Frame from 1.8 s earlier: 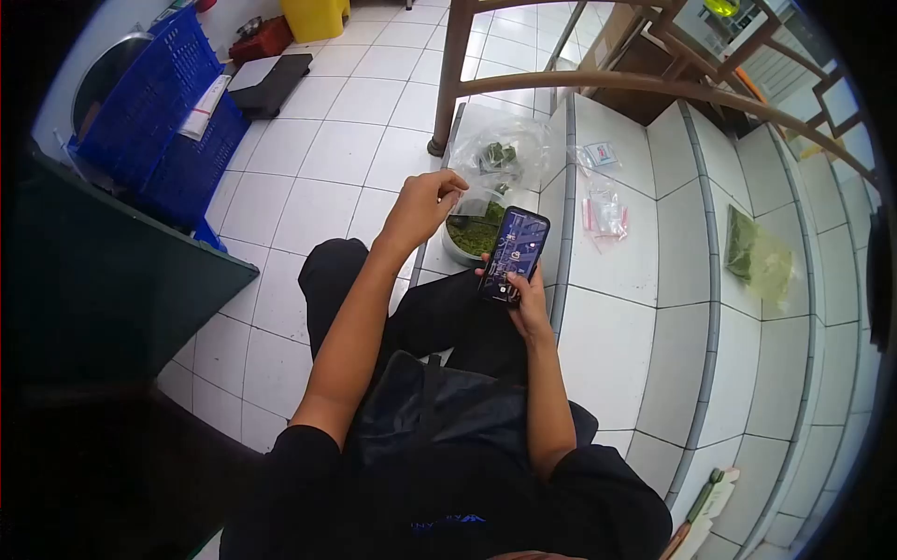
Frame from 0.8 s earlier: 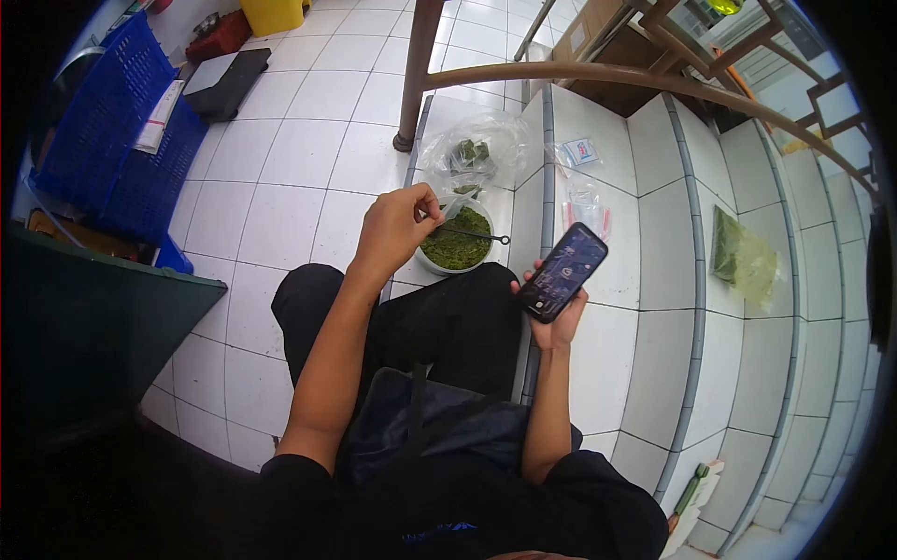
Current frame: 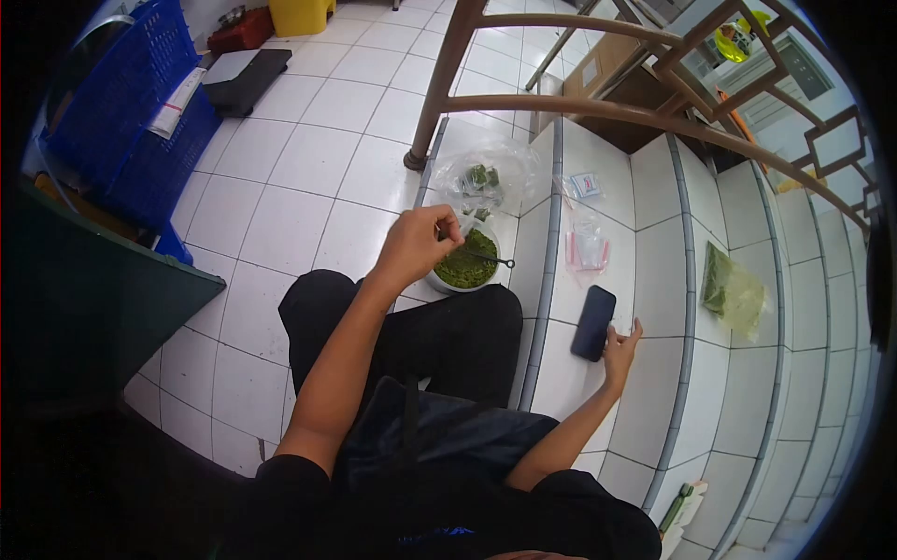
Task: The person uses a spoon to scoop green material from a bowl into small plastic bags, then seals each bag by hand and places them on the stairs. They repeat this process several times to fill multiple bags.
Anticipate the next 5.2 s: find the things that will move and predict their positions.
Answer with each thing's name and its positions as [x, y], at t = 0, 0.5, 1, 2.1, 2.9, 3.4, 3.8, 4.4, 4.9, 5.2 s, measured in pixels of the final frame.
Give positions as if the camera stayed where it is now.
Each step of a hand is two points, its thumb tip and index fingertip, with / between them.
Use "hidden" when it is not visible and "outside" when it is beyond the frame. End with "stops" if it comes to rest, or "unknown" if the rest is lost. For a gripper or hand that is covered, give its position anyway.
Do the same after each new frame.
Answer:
small clear zip bag: [464, 238] [487, 237] [521, 234] [525, 235] [512, 247] [515, 273] [506, 296] [450, 243] [443, 250] [429, 256]
left hand: [459, 242]/[452, 236] [494, 246]/[474, 248] [518, 254]/[495, 257] [527, 250]/[513, 240] [504, 254]/[496, 262] [517, 260]/[512, 266] [504, 266]/[488, 264] [461, 226]/[454, 230] [444, 248]/[447, 244] [434, 254]/[433, 249]
right hand: [611, 326]/[625, 320] [512, 273]/[519, 245] [516, 273]/[527, 260] [531, 264]/[538, 257] [519, 267]/[525, 262] [520, 276]/[524, 268] [523, 277]/[526, 276] [512, 256]/[518, 245] [490, 269]/[495, 260] [487, 261]/[494, 256]

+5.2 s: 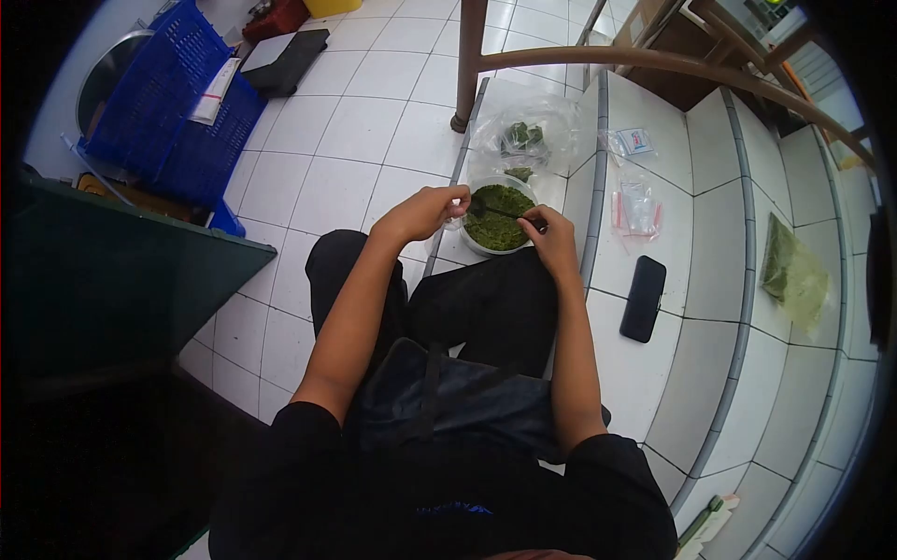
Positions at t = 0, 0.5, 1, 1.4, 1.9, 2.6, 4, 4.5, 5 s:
small clear zip bag: [454, 216] [475, 223] [465, 226] [464, 231] [464, 221] [468, 212] [472, 215] [465, 218] [467, 222]
black long-handled spoon: [505, 214] [523, 206] [529, 219] [526, 215] [520, 226] [514, 220] [516, 221] [526, 220] [533, 218]
left hand: [459, 213]/[458, 208] [481, 218]/[479, 216] [470, 225]/[465, 219] [471, 235]/[463, 227] [469, 224]/[466, 219] [470, 216]/[469, 206] [465, 209]/[473, 203] [471, 220]/[469, 208] [476, 225]/[468, 212]
right hand: [521, 222]/[529, 217] [534, 206]/[532, 201] [529, 218]/[531, 216] [532, 213]/[531, 215] [514, 220]/[516, 224] [528, 208]/[520, 214] [507, 222]/[510, 231] stops

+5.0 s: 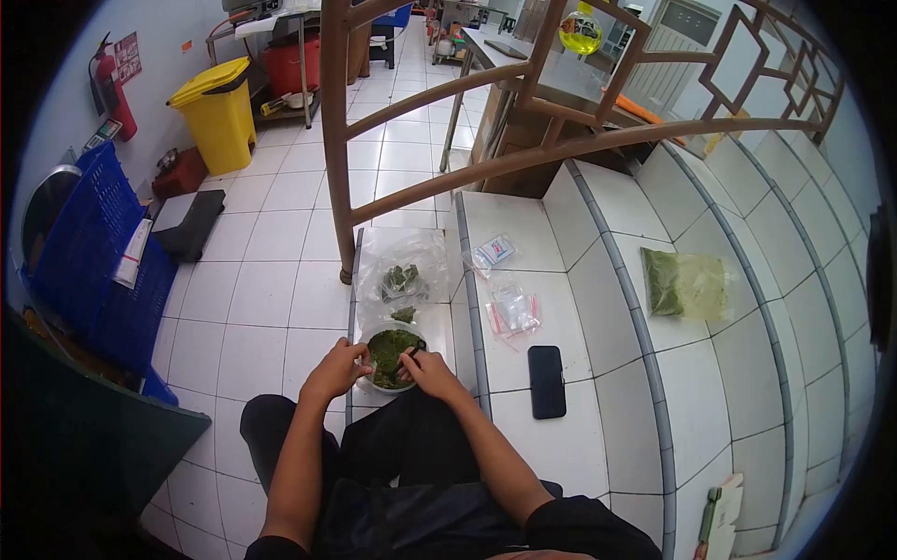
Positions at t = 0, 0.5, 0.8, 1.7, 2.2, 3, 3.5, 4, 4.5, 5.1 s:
small clear zip bag: [364, 371] [379, 369] [394, 388] [401, 350] [391, 359] [401, 385] [395, 377] [375, 367] [371, 364] [335, 353]
black long-handled spoon: [408, 357] [416, 327] stops
left hand: [372, 372]/[363, 362] [378, 367]/[374, 360] [392, 368]/[392, 368] [389, 354]/[382, 359] [371, 333]/[374, 338] [398, 356]/[398, 356] [393, 351]/[387, 353] [377, 347]/[367, 347] [373, 347]/[364, 344] [334, 331]/[328, 327]
right hand: [401, 355]/[401, 365] [418, 344]/[431, 352] [396, 377]/[392, 366] [415, 341]/[418, 340] [418, 345]/[418, 346] [411, 364]/[408, 363] [409, 353]/[407, 355] [413, 360]/[416, 337] [410, 361]/[406, 331] [403, 351]/[399, 322]

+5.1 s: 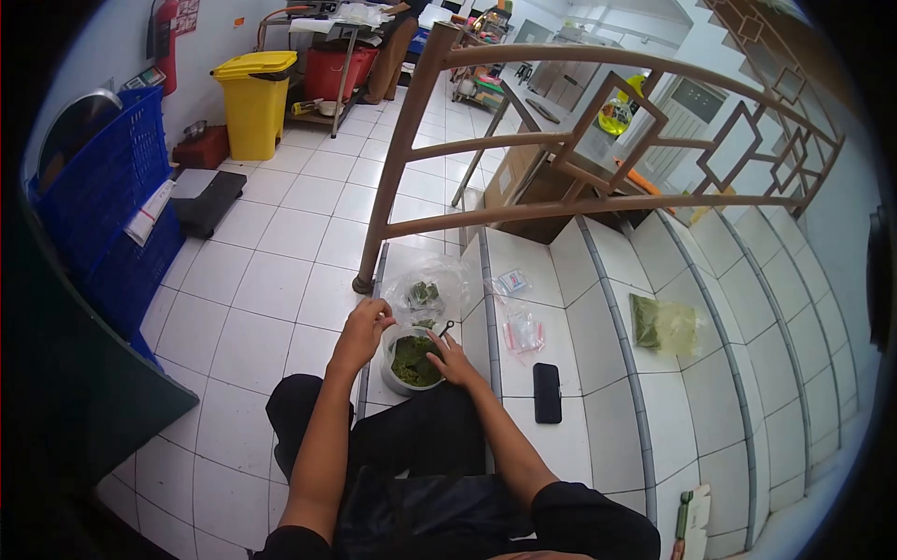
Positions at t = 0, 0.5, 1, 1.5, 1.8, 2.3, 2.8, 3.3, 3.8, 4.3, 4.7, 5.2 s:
small clear zip bag: [391, 340] [388, 341] [398, 348] [411, 345] [413, 347] [419, 353] [422, 357] [420, 351] [424, 346] [431, 357] stops
black long-handled spoon: [440, 336] [439, 336] [424, 355] [433, 354] [438, 352] [463, 340] [443, 344] [458, 342] [445, 348] hidden hidden hidden
left hand: [394, 321]/[388, 317] [385, 315]/[376, 308] [393, 325]/[386, 321] [407, 325]/[402, 319] [410, 329]/[406, 324] [413, 340]/[417, 334] [412, 348]/[421, 340] [413, 347]/[417, 340] [422, 344]/[417, 338] [431, 348]/[425, 342] [432, 350]/[427, 344] [435, 352]/[432, 345]
right hand: [428, 355]/[427, 329] [433, 342]/[433, 332] [424, 352]/[427, 352] [435, 346]/[429, 354] [438, 346]/[431, 353] [475, 334]/[464, 338] [449, 354]/[451, 347] [459, 346]/[456, 343] [456, 343]/[468, 327] [437, 355]/[437, 349] stops

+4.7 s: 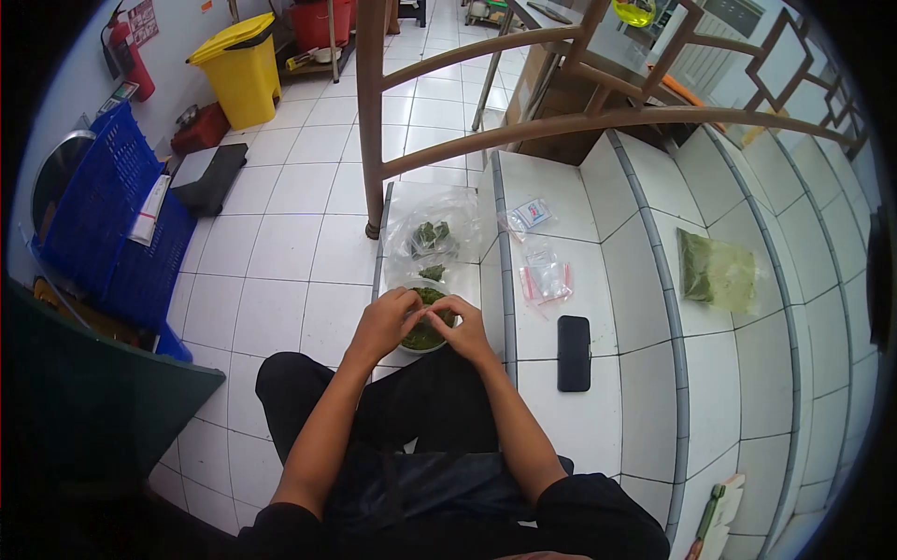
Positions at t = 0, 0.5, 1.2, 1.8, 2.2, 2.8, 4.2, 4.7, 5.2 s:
small clear zip bag: [423, 319] [428, 320] [427, 324] [428, 319] [427, 316] [429, 319] [410, 309] [423, 266] [423, 266]
left hand: [422, 314]/[415, 306] [423, 316]/[419, 309] [425, 320]/[419, 312] [423, 317]/[416, 309] [423, 318]/[417, 311] [420, 318]/[415, 310] [398, 296]/[394, 289] [388, 307]/[382, 300] [394, 320]/[388, 311]
right hand: [429, 315]/[431, 310] [430, 316]/[432, 310] [430, 317]/[433, 312] [431, 313]/[434, 308] [434, 313]/[438, 311] [431, 319]/[432, 315] [424, 319]/[429, 319] [462, 267]/[467, 264] [543, 295]/[551, 292]

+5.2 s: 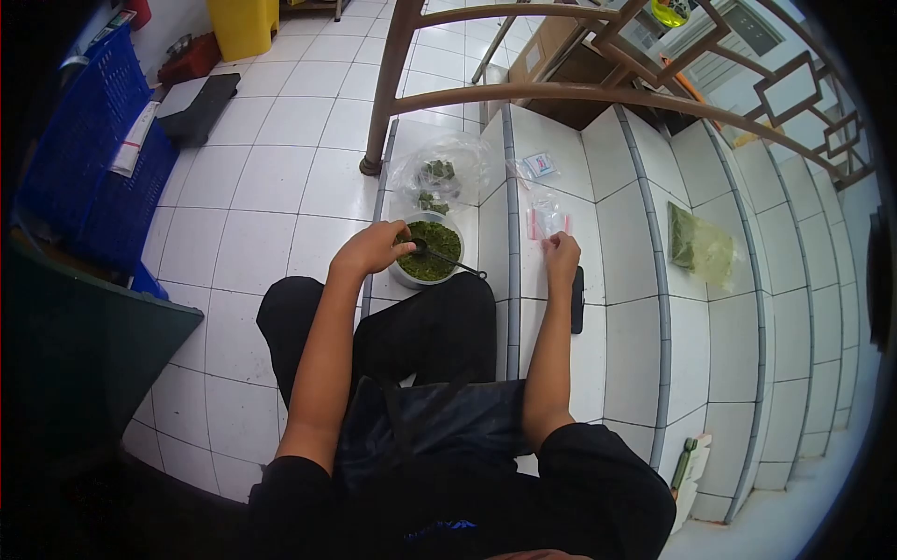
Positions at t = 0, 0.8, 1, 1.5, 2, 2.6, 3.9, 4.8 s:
small clear zip bag: [551, 228] [450, 247] [450, 239] [439, 231] [443, 230] [440, 231] [444, 249] [462, 272]
left hand: [412, 246]/[404, 238] [442, 239]/[438, 236] [440, 235]/[433, 233] [423, 214]/[415, 214] [454, 249]/[437, 245] [439, 240]/[428, 244] [441, 236]/[432, 253] [453, 241]/[448, 248]
right hand: [544, 241]/[552, 239] [457, 233]/[445, 239] [465, 228]/[461, 224] [456, 237]/[453, 232] [446, 244]/[448, 236] [442, 244]/[446, 237] [452, 239]/[449, 247] [454, 247]/[451, 252]

